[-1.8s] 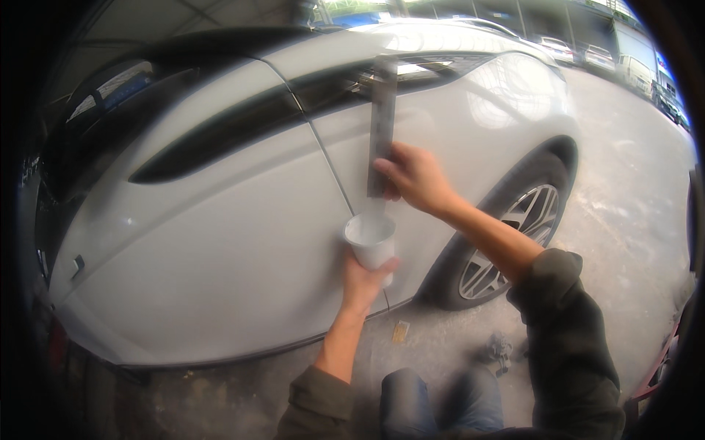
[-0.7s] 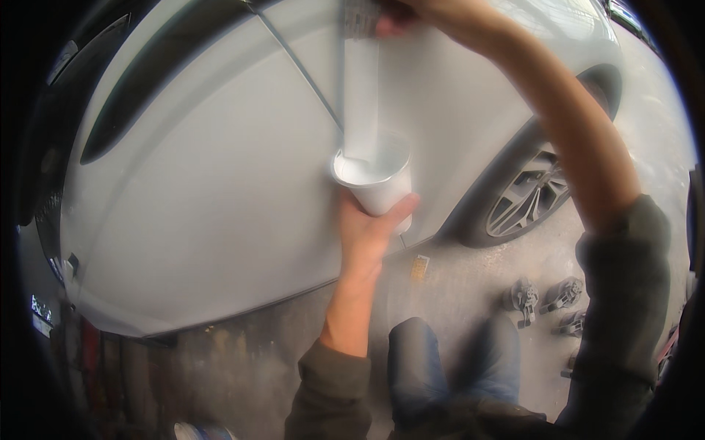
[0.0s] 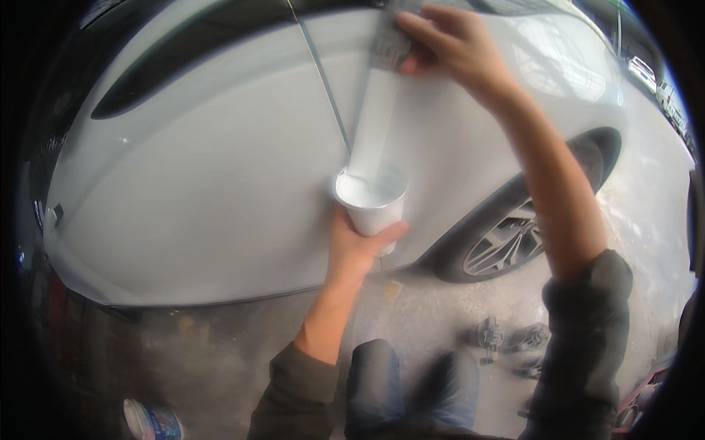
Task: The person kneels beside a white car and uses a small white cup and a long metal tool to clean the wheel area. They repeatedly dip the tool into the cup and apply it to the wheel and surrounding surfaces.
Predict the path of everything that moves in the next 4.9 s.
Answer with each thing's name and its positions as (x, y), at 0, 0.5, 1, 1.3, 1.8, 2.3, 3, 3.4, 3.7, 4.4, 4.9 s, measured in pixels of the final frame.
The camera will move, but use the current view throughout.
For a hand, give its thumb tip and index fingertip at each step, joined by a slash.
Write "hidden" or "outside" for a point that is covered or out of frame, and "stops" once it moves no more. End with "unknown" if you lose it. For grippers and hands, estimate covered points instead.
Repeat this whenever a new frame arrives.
small white cup: (372, 200) (370, 194) (371, 178) (373, 174) (377, 176) (370, 184) (369, 189) (374, 194) (373, 193) (371, 188) (371, 187)
long metal mixing stick: (382, 77) (391, 43) (378, 81) (376, 71) (380, 78) (407, 45) (396, 64) (394, 74) (394, 77) (404, 43) (401, 42)
left hand: (405, 224)/(374, 187) (400, 218)/(370, 189) (404, 208)/(371, 171) (406, 205)/(372, 170) (406, 203)/(373, 172) (406, 209)/(367, 173) (405, 215)/(368, 176) (412, 219)/(378, 188) (412, 218)/(377, 189) (407, 208)/(376, 181) (406, 206)/(373, 179)
right hand: (398, 15)/(397, 35) (397, 26)/(403, 48) (386, 92)/(393, 104) (383, 79)/(391, 93) (386, 87)/(399, 105) (414, 20)/(408, 35) (419, 12)/(414, 29) (422, 10)/(412, 31) (424, 9)/(413, 31) (411, 15)/(417, 39) (409, 17)/(405, 32)

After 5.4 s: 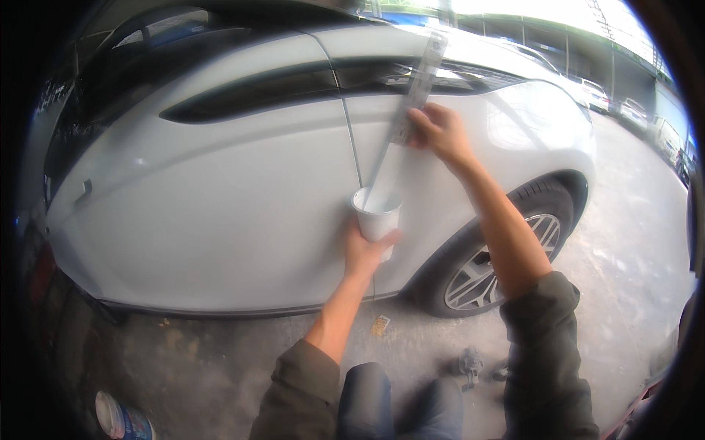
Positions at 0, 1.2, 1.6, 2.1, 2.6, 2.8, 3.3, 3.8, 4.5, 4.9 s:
small white cup: (378, 214) (373, 221) (388, 331) (394, 372) (419, 414) outside outside hidden (50, 278) (73, 237)
long metal mixing stick: (405, 124) (409, 126) (411, 294) (421, 361) (479, 382) (589, 395) hidden hidden (41, 223) (68, 179)
left hand: (402, 232)/(374, 210) (396, 238)/(368, 213) (394, 352)/(390, 322) (401, 387)/(385, 358) outside/(413, 397) outside/(412, 426) unknown
right hand: (410, 111)/(407, 122) (417, 107)/(415, 121) (400, 319)/(401, 314) (405, 373)/(405, 365) (445, 430)/(454, 420) unknown

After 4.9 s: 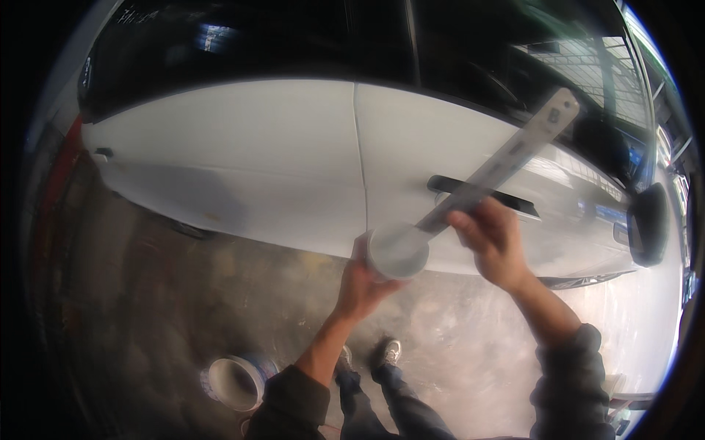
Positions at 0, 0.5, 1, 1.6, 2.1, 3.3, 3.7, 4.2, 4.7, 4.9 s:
small white cup: (398, 252) (387, 205) (377, 207) (378, 208) (382, 209) (382, 197) (376, 197) (371, 272) (389, 366) (401, 362)
long metal mixing stick: (486, 178) (438, 138) (430, 129) (421, 131) (423, 142) (430, 115) (442, 94) (427, 274) (426, 397) (498, 377)
left hand: (409, 276)/(382, 231) (402, 233)/(382, 189) (397, 234)/(376, 197) (397, 234)/(382, 203) (402, 234)/(383, 200) (401, 222)/(377, 187) (403, 223)/(372, 189) (386, 298)/(373, 257) (387, 390)/(397, 352) (397, 384)/(409, 344)
right hand: (448, 216)/(444, 211) (424, 166)/(424, 168) (453, 106)/(447, 110) (453, 100)/(443, 110) (449, 116)/(443, 119) (452, 83)/(443, 91) (445, 90)/(440, 99) (408, 292)/(409, 283) (419, 422)/(398, 418) (517, 406)/(437, 405)

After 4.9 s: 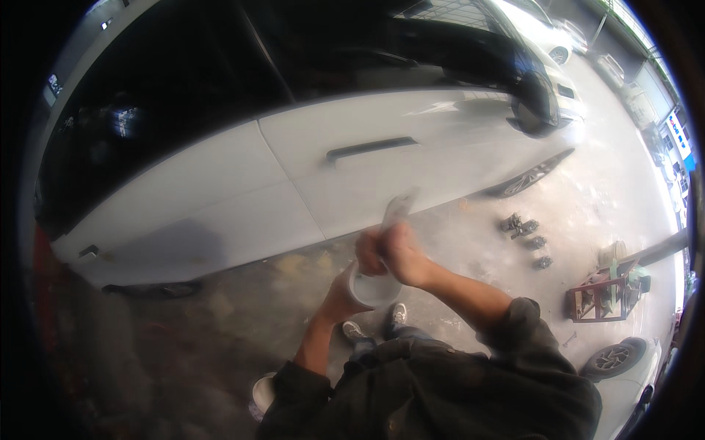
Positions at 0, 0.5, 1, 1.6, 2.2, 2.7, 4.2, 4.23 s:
small white cup: (373, 286) (447, 324) (540, 279) (590, 288) (609, 250) (610, 213) (608, 230) (609, 235)
long metal mixing stick: (390, 229) (516, 287) (603, 267) (633, 286) (652, 225) (649, 203) (650, 215) (650, 216)
left hand: (380, 303)/(372, 271) (442, 328)/(457, 300) (542, 299)/(540, 271) (589, 299)/(592, 278) (607, 255)/(610, 249) (612, 228)/(610, 213) (613, 246)/(611, 231) (613, 248)/(611, 233)
right hand: (400, 232)/(379, 271) (537, 275)/(479, 321) (615, 271)/(584, 277) (643, 291)/(623, 285) (657, 221)/(641, 230) (655, 204)/(639, 204) (655, 218)/(643, 224) (654, 219)/(643, 224)

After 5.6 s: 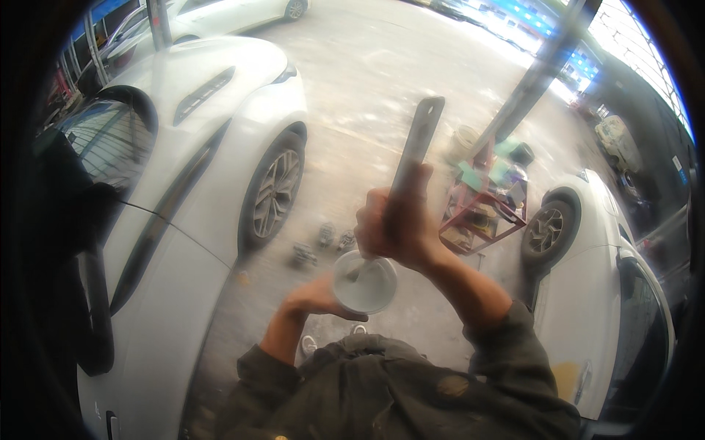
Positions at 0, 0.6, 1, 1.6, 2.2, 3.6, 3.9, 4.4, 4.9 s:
small white cup: (363, 283) (378, 268) (365, 286) (364, 270) (420, 267) (443, 97) (427, 73) (393, 38) (338, 27)
long metal mixing stick: (405, 181) (424, 202) (414, 204) (416, 233) (488, 236) (465, 64) (443, 40) (401, 10) outside
left hand: (365, 320)/(371, 282) (386, 280)/(366, 247) (371, 315)/(371, 275) (387, 285)/(363, 250) (435, 282)/(428, 248) (448, 104)/(437, 93) (433, 79)/(421, 71) (396, 41)/(387, 35) (346, 27)/(337, 27)
right hand: (425, 160)/(379, 232) (439, 199)/(392, 233) (435, 186)/(381, 251) (423, 242)/(382, 267) (499, 239)/(458, 261) (471, 60)/(461, 72) (449, 35)/(443, 45) (403, 8)/(398, 18) outside/(342, 4)

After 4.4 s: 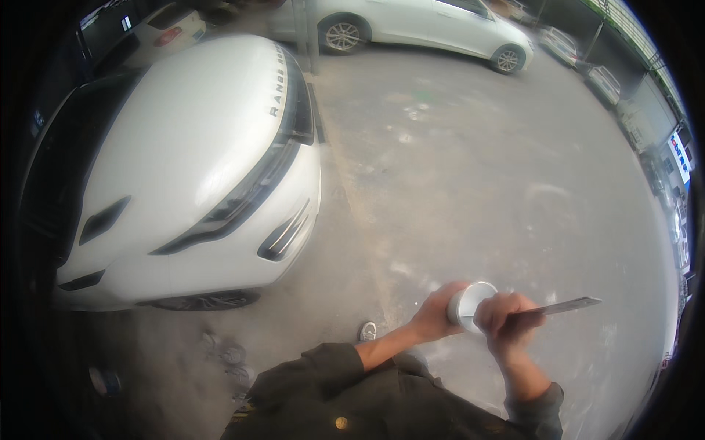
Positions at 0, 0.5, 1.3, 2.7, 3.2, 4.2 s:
small white cup: (473, 307) (448, 148) (411, 52) (278, 19) (246, 15) (198, 34)
long metal mixing stick: (538, 311) (485, 81) (414, 11) outside (233, 1) (193, 18)
left hand: (469, 323)/(470, 286) (461, 159)/(451, 143) (416, 53)/(414, 53) (283, 17)/(274, 21) (250, 13)/(245, 16) (204, 30)/(197, 36)
right hand: (549, 317)/(496, 324) (492, 73)/(472, 98) (417, 6)/(412, 20) outside/(275, 2) outside/(239, 4) (192, 15)/(197, 20)

